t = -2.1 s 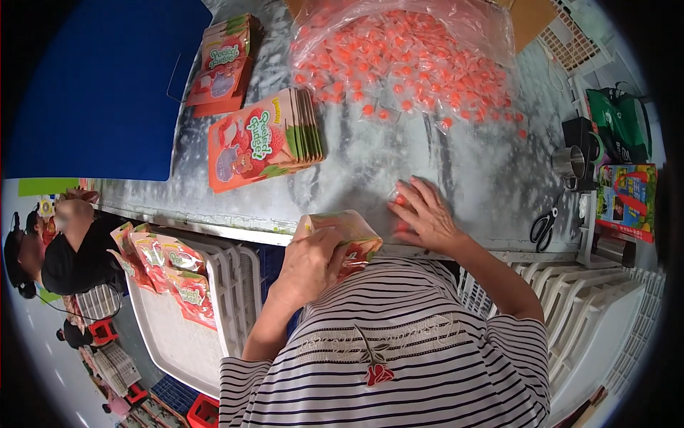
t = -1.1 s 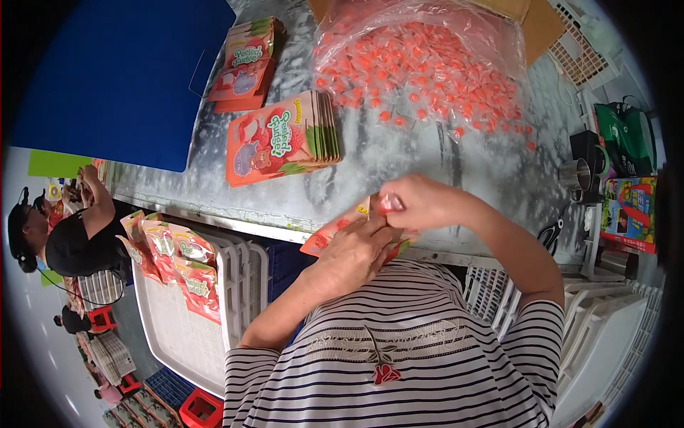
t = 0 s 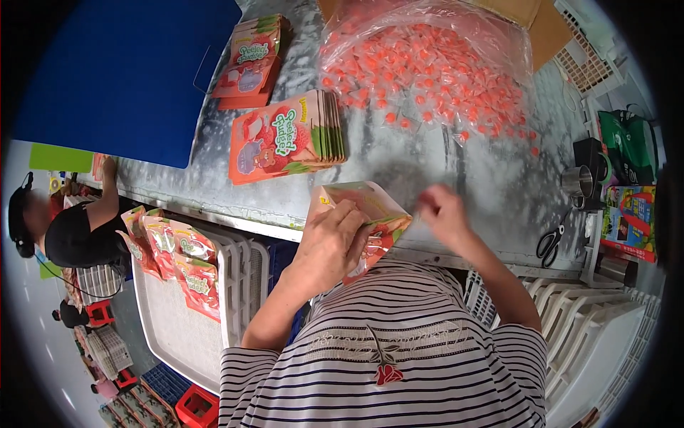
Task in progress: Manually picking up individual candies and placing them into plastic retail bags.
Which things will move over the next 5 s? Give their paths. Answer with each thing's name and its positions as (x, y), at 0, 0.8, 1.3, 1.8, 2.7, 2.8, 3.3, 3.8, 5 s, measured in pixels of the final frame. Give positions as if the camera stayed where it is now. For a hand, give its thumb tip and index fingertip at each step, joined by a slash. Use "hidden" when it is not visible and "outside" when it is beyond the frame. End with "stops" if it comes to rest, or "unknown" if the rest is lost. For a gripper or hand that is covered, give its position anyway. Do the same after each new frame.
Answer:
red candy pouch: (361, 227) (364, 235) (360, 235) (344, 238) (346, 242) (345, 242) (349, 241) (357, 236) (361, 221)
handful of wrapped red candies: hidden hidden (418, 174) (418, 174) (424, 189) (425, 189) (423, 183) (428, 206) hidden
left hand: (363, 231)/(362, 221) (362, 240)/(360, 234) (356, 244)/(355, 233) (342, 239)/(337, 231) (343, 243)/(339, 234) (343, 243)/(339, 235) (348, 240)/(344, 232) (354, 245)/(352, 235) (384, 251)/(387, 236)
right hand: (415, 210)/(419, 200) (435, 119)/(439, 99) (443, 172)/(439, 159) (467, 146)/(466, 130) (391, 213)/(374, 195) (399, 215)/(382, 200) (404, 192)/(426, 164) (419, 213)/(424, 192) (385, 252)/(390, 223)

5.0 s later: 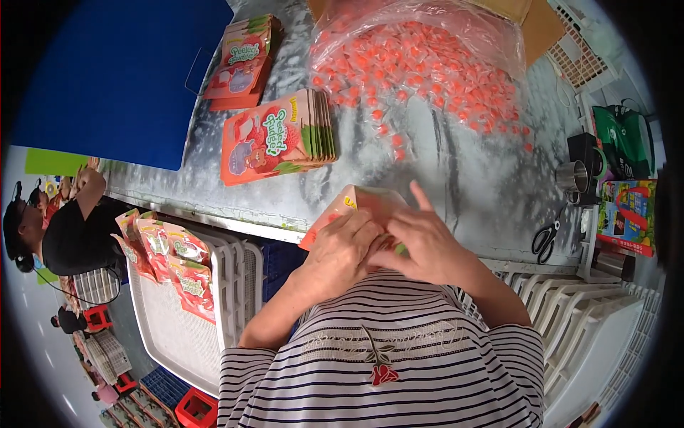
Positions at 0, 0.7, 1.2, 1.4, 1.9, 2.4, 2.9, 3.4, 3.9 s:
red candy pouch: (353, 219) (344, 234) (341, 235) (338, 235) (342, 235) (351, 223) (344, 215) (345, 202) (342, 243)
handful of wrapped red candies: (391, 135) (389, 130) (386, 136) (382, 153) (385, 167) (418, 161) (362, 194) hidden hidden
left hand: (376, 250)/(379, 234) (347, 253)/(343, 242) (348, 251)/(344, 241) (346, 252)/(342, 242) (350, 251)/(344, 243) (355, 242)/(351, 234) (372, 231)/(374, 219) (377, 231)/(376, 218) (332, 230)/(294, 186)
right hand: (377, 250)/(382, 221) (390, 110)/(385, 92) (378, 118)/(372, 108) (390, 142)/(383, 130) (378, 190)/(380, 148) (403, 163)/(405, 155) (369, 189)/(360, 180) (385, 224)/(376, 174) (395, 246)/(382, 242)

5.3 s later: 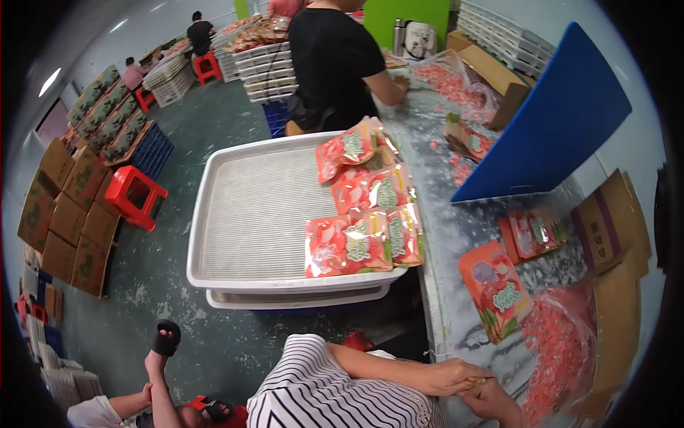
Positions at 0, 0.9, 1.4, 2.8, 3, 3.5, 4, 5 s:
red candy pouch: (470, 383) (464, 381) (462, 381) (471, 291) (411, 236) (354, 168) (370, 198) (370, 198)
left hand: (472, 385)/(491, 373) (472, 353)/(470, 359) (467, 360)/(465, 363) (453, 333)/(459, 282) (402, 263)/(398, 217) (356, 202)/(344, 181) (441, 271)/(445, 248) (449, 355)/(464, 343)
right hand: (459, 403)/(464, 394) (486, 384)/(485, 379) (480, 383)/(478, 376) (479, 322)/(479, 311) (420, 302)/(425, 277) (472, 342)/(469, 339) (496, 318)/(494, 328) (497, 328)/(492, 332)

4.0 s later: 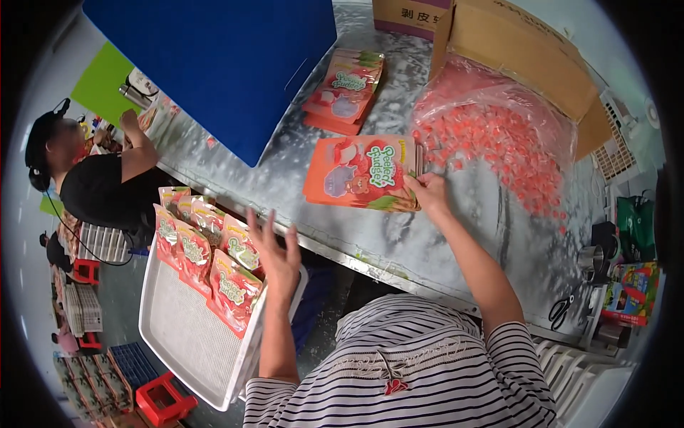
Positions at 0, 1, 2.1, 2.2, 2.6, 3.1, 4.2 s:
red candy pouch: (361, 171) (378, 181) (438, 261) (429, 260) (429, 262) (435, 253) (430, 275)
left hand: (291, 230)/(272, 213) (386, 267)/(385, 246) (396, 181)/(379, 153) (396, 180)/(380, 153) (404, 190)/(389, 158) (442, 283)/(463, 258) (427, 308)/(439, 297)
right hand: (402, 179)/(414, 184) (409, 189)/(411, 194) (469, 260)/(463, 261) (458, 263)/(453, 267) (452, 268)/(449, 270) (450, 272)/(453, 278) (445, 270)/(438, 267)

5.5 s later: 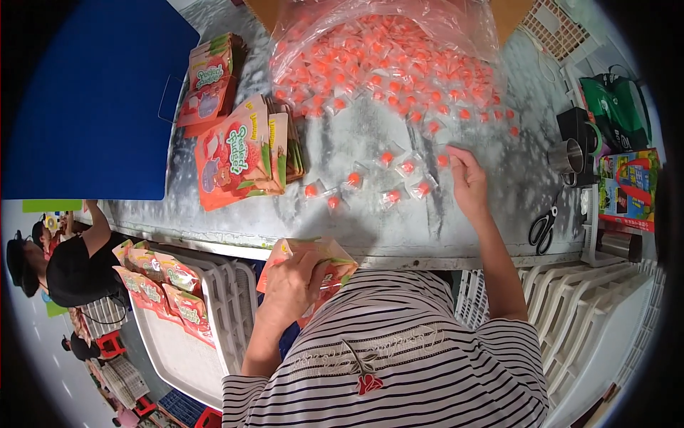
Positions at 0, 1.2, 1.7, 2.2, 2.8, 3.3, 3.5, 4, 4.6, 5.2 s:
red candy pouch: (310, 273) (317, 266) (317, 268) (319, 268) (321, 270) (333, 245) (338, 244) (324, 244) (337, 253) (329, 259)
handful of wrapped red candies: (410, 177) (410, 177) (410, 177) (410, 177) (403, 189) (420, 181) (383, 201) (338, 218) hidden hidden
left hand: (323, 268)/(320, 261) (335, 268)/(328, 264) (335, 270)/(330, 266) (335, 272)/(331, 262) (332, 265)/(328, 256) (350, 235)/(347, 225) (363, 237)/(361, 223) (363, 245)/(366, 233) (355, 257)/(356, 247) (341, 260)/(337, 250)
right hand: (450, 159)/(447, 149) (354, 192)/(353, 178) (326, 211)/(314, 195) (358, 136)/(353, 124) (389, 203)/(390, 174) (413, 168)/(412, 167) (394, 155)/(379, 164) (369, 210)/(362, 190) (378, 236)/(369, 215) (392, 149)/(394, 122)

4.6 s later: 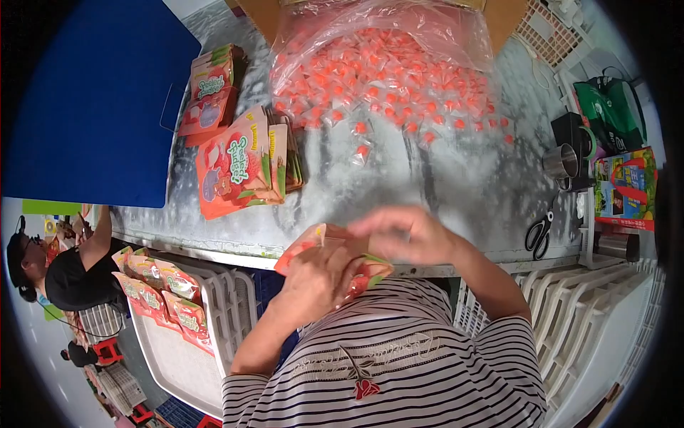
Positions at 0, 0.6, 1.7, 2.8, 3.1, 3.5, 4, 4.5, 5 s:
red candy pouch: (337, 262) (329, 268) (325, 270) (322, 266) (324, 265) (322, 265) (328, 254) (324, 251) (338, 248)
handful of wrapped red candies: hidden (385, 143) (362, 160) (365, 191) (354, 194) (354, 200) (395, 191) (337, 204) hidden
left hand: (354, 266)/(355, 256) (340, 269)/(337, 259) (341, 274)/(337, 269) (338, 270)/(335, 262) (340, 270)/(337, 261) (338, 269)/(333, 260) (354, 250)/(347, 242) (358, 249)/(355, 240) (362, 258)/(355, 250)
right hand: (376, 245)/(367, 225) (390, 160)/(392, 133) (360, 170)/(355, 154) (361, 207)/(359, 183) (353, 212)/(347, 183) (352, 215)/(344, 195) (390, 165)/(378, 166) (357, 224)/(351, 212) (379, 214)/(364, 211)

